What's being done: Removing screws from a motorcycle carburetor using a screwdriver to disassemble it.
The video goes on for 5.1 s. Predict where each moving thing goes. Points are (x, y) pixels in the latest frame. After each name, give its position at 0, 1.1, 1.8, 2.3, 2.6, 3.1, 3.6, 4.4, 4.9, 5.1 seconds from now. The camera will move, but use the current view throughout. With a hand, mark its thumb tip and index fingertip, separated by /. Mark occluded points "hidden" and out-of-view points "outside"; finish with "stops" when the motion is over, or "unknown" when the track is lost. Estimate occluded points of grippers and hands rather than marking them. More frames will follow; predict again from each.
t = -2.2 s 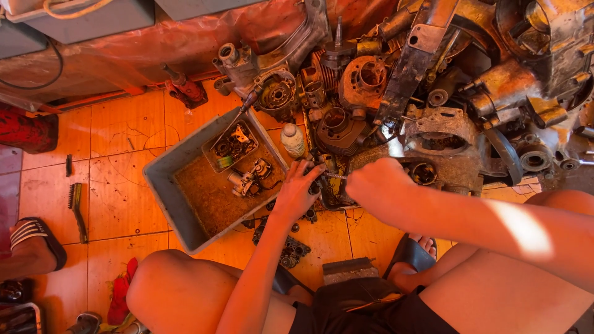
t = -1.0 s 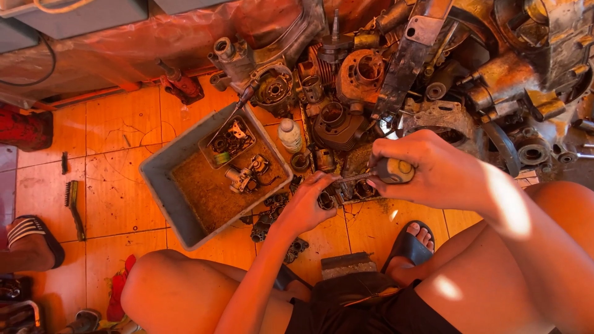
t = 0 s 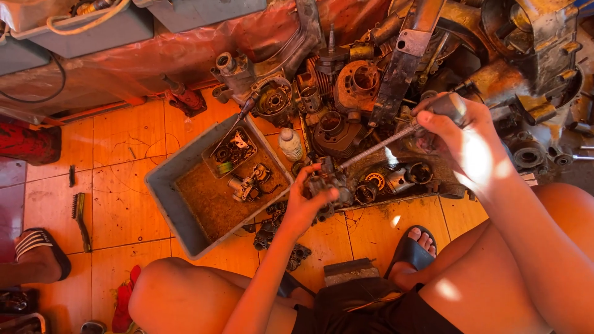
grey metal carburetor body: (329, 188) (330, 183) (322, 188) (311, 186) (305, 183) (308, 183) (303, 180) (311, 183) (306, 182) (300, 181)
shorter screwdriver with black and yellow handle: (408, 131) (335, 158) (378, 157) (388, 164) (385, 175) (382, 182) (384, 175) (386, 187) (380, 195) (375, 196)
left hand: (338, 192)/(327, 169) (309, 157)/(340, 161) (303, 170)/(347, 175) (289, 165)/(341, 163) (284, 167)/(335, 159) (286, 169)/(319, 159) (282, 168)/(318, 159) (299, 177)/(313, 173) (295, 177)/(306, 164) (288, 171)/(309, 166)
right hand: (420, 117)/(415, 117) (350, 175)/(339, 154) (399, 164)/(386, 156) (401, 177)/(397, 162) (396, 191)/(393, 177) (393, 189)/(391, 184) (394, 170)/(396, 173) (391, 196)/(392, 185) (389, 204)/(403, 208) (392, 200)/(394, 204)

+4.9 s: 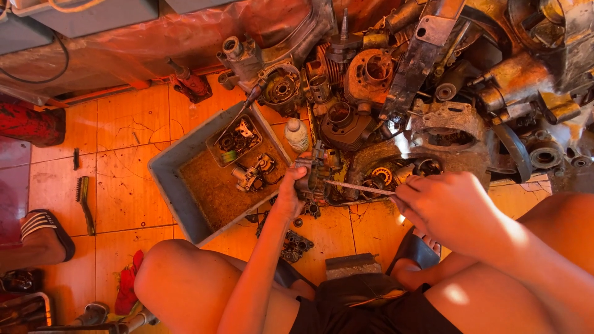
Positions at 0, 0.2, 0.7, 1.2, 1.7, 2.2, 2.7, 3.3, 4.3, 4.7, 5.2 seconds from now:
grey metal carburetor body: (313, 175) (307, 174) (302, 174) (302, 172) (302, 173) (304, 178) (306, 177) (310, 180) (304, 172) (297, 166) (317, 168)
shorter screwdriver with black and yellow handle: (392, 193) (386, 193) (384, 194) (379, 199) (380, 197) (381, 204) (375, 181) (381, 163) (385, 164) (383, 167) (377, 163)
left hand: (302, 169)/(314, 157) (295, 163)/(316, 159) (286, 156)/(314, 146) (283, 157)/(313, 142) (288, 160)/(313, 157) (301, 161)/(308, 169) (291, 158)/(314, 165) (294, 166)/(324, 159) (276, 164)/(312, 147) (299, 162)/(283, 150) (323, 171)/(316, 155)
right hand: (401, 202)/(415, 207) (404, 198)/(405, 203) (390, 203)/(415, 209) (384, 204)/(411, 218) (388, 204)/(411, 214) (393, 211)/(398, 208) (385, 190)/(409, 202) (395, 181)/(392, 187) (407, 173)/(405, 192) (406, 175)/(399, 186) (379, 189)/(372, 191)

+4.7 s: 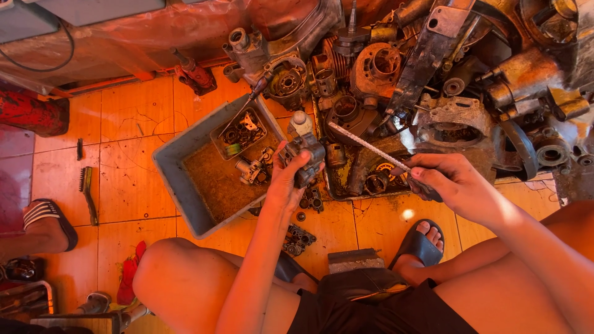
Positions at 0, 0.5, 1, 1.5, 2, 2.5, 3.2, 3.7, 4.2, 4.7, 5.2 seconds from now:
grey metal carburetor body: (303, 158) (323, 161) (349, 167) (350, 167) (354, 168) (352, 176) (358, 176) (357, 179) (357, 172) (359, 169) (350, 171)
shorter screwdriver with black and yellow handle: (390, 160) (384, 155) (371, 150) (363, 140) (369, 141) (364, 150) (366, 149) (367, 153) (366, 144) (369, 139) (372, 144)
left hand: (306, 154)/(289, 142) (329, 163)/(322, 148) (357, 182)/(338, 165) (365, 180)/(330, 141) (369, 208)/(347, 146) (367, 207)/(343, 158) (349, 190)/(349, 165) (346, 182)/(349, 167) (355, 194)/(344, 159) (335, 171)/(345, 159) (332, 180)/(331, 150)
right hand: (413, 168)/(406, 180) (386, 181)/(379, 184) (370, 160)/(377, 156) (360, 164)/(363, 153) (361, 173)/(372, 142) (356, 183)/(358, 154) (374, 164)/(377, 160) (371, 163)/(378, 161) (362, 164)/(363, 151) (371, 169)/(358, 149) (379, 169)/(371, 152)

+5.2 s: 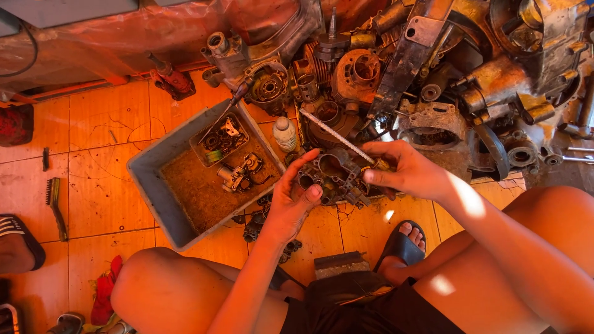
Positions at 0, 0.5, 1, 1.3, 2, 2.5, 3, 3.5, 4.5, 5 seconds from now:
grey metal carburetor body: (334, 176) (338, 176) (333, 182) (322, 181) (280, 163) (275, 154) (272, 147) (272, 148) (272, 145) (270, 151)
shorter screwdriver with black and yellow handle: (355, 149) (353, 152) (349, 155) (346, 162) (352, 198) (347, 202) (341, 197) stops
left hand: (317, 187)/(315, 156) (324, 185)/(309, 151) (311, 167)/(321, 154) (311, 165)/(315, 171) (268, 154)/(280, 151) (264, 147)/(276, 144) (263, 142)/(274, 138) (263, 142)/(273, 138) (263, 140)/(274, 135) (266, 146)/(259, 145)
right hand: (363, 174)/(355, 157) (352, 168)/(354, 168) (342, 178)/(350, 172) (355, 171)/(352, 178) (363, 203)/(348, 195) (354, 206)/(336, 199) (349, 202)/(331, 188) (349, 204)/(332, 189) (347, 203)/(331, 190) (357, 206)/(344, 199)

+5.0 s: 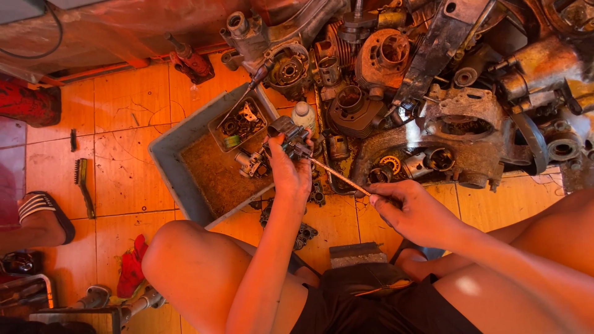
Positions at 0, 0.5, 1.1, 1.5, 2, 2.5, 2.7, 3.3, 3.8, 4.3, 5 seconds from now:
grey metal carburetor body: (290, 138) (286, 145) (296, 142) (296, 149) (305, 151) (300, 150) (298, 151) (311, 144) (305, 148) (302, 148) (277, 152)
shorter screwdriver with black and yellow handle: (364, 191) (365, 189) (370, 196) (371, 196) (374, 205) (371, 199) (369, 194) (376, 201) (369, 197) (367, 181) (380, 185)
left hand: (286, 133)/(278, 132) (280, 141)/(266, 140) (293, 143)/(284, 137) (290, 150)/(280, 153) (302, 145)/(296, 141) (295, 148)/(286, 143) (294, 157)/(283, 154) (306, 135)/(315, 133) (294, 142)/(288, 141) (302, 145)/(291, 144) (262, 140)/(275, 142)
right hand: (381, 199)/(366, 191) (376, 202)/(371, 189) (372, 195)/(359, 190) (384, 214)/(370, 192) (367, 201)/(360, 194) (371, 199)/(352, 185) (372, 202)/(360, 186) (358, 186)/(352, 183) (361, 189)/(351, 192) (367, 194)/(364, 178) (376, 176)/(363, 167)

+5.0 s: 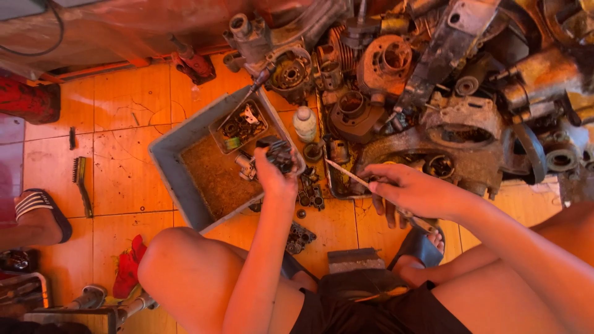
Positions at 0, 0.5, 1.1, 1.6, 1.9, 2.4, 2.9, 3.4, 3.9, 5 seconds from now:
grey metal carburetor body: (278, 156) (217, 161) (237, 150) (241, 145) (262, 145) (281, 148) stops
shorter screwdriver with black and yellow handle: (381, 193) (254, 128) (255, 133) (255, 133) (255, 133) (255, 133) (255, 133) (255, 133) hidden hidden
long thin screwdriver with dark handle: (247, 97) (247, 97) (253, 94) (264, 93) (344, 165) (362, 230) (362, 224) (371, 224) (365, 229) (366, 225)
left hand: (264, 144)/(276, 146) (202, 157)/(218, 155) (220, 148)/(239, 145) (225, 144)/(239, 147) (248, 141)/(264, 136) (270, 144)/(283, 139) (267, 142)/(278, 137) (266, 143)/(273, 138) (265, 143)/(272, 138) (260, 144)/(250, 164)
right hand: (378, 184)/(364, 174) (256, 142)/(250, 139) (271, 101)/(254, 85) (289, 106)/(295, 90) (372, 186)/(360, 161) (384, 248)/(361, 227) (384, 241)/(372, 222) (384, 243)/(387, 244) (377, 242)/(374, 229) (378, 244)/(374, 231)

